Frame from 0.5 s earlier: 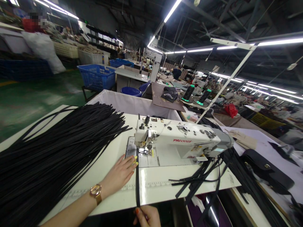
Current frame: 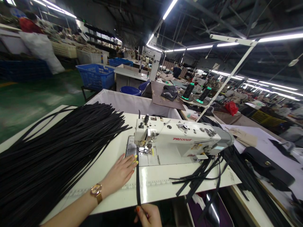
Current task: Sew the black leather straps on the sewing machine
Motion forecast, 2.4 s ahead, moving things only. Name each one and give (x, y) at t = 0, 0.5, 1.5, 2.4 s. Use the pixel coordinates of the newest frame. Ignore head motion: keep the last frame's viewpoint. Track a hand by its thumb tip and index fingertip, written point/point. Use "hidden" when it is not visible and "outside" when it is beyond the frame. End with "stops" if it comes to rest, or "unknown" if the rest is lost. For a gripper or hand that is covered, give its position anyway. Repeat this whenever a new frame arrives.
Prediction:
black leather strap: (138, 185) (138, 185) (138, 183) (137, 171)

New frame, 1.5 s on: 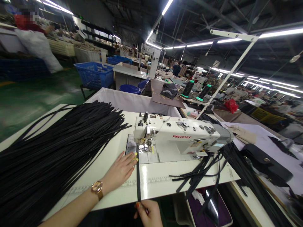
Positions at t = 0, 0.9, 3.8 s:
black leather strap: (138, 180) (137, 168) (135, 145)
small thread snips: (145, 209) (146, 209) (156, 193)
left hand: (133, 167)/(139, 161) (132, 167)/(138, 161) (136, 147)/(133, 147)
right hand: (138, 201)/(134, 218) (139, 200)/(134, 213) (150, 188)/(146, 201)

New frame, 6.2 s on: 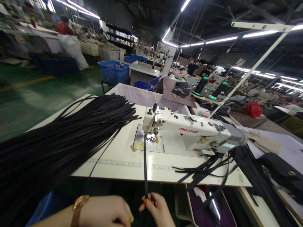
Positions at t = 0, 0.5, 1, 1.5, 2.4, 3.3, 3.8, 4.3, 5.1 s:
black leather strap: (146, 177) (144, 168) (145, 168) (145, 169) (143, 170) stops
small thread snips: (153, 199) (154, 144) hidden hidden (157, 165) (161, 161) hidden hidden (155, 160)
left hand: outside (140, 150)/(146, 147) (140, 150)/(145, 147) (140, 150)/(145, 147) (148, 134)/(148, 131) (132, 186)/(131, 188) unknown
right hand: (145, 199)/(142, 202) (154, 143)/(154, 144) (150, 138)/(150, 137) (149, 137)/(149, 137) (157, 167)/(155, 163) (158, 158)/(155, 154) (150, 136)/(149, 134) (149, 134)/(149, 138) (150, 158)/(149, 161)

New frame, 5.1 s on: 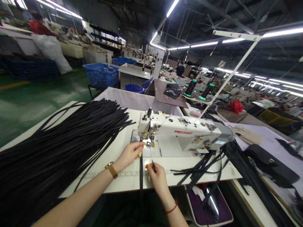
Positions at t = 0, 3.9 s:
small thread snips: (154, 166) (181, 212)
left hand: (144, 147)/(146, 146) (150, 164)/(148, 167)
right hand: (148, 165)/(147, 168) (172, 207)/(171, 204)

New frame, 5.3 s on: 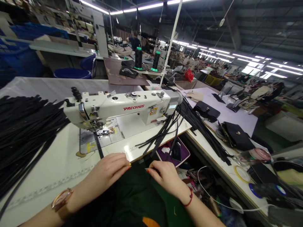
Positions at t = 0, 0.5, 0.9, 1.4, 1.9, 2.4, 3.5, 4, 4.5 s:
left hand: (129, 167)/(129, 169) (117, 176)/(118, 180) (111, 179)/(114, 183) (72, 152)/(76, 153) (85, 133)/(88, 133) (85, 132)/(89, 132) (85, 132)/(89, 132) (89, 130)/(92, 131) (89, 128)/(93, 131)

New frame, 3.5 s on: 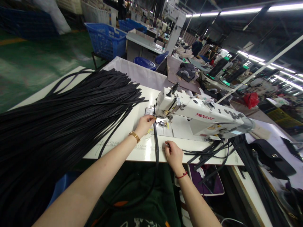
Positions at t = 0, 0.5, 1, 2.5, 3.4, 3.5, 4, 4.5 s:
left hand: (156, 119)/(156, 119) (157, 118)/(156, 119) (158, 117)/(157, 119) (155, 128)/(155, 131) (151, 122)/(150, 124) (153, 122)/(153, 123) (153, 120)/(153, 120) (153, 119)/(153, 119)
right hand: (168, 146)/(165, 143) (169, 143)/(165, 140) (160, 119)/(158, 120) (164, 127)/(161, 123) (165, 134)/(161, 130) (165, 135)/(161, 131) stops

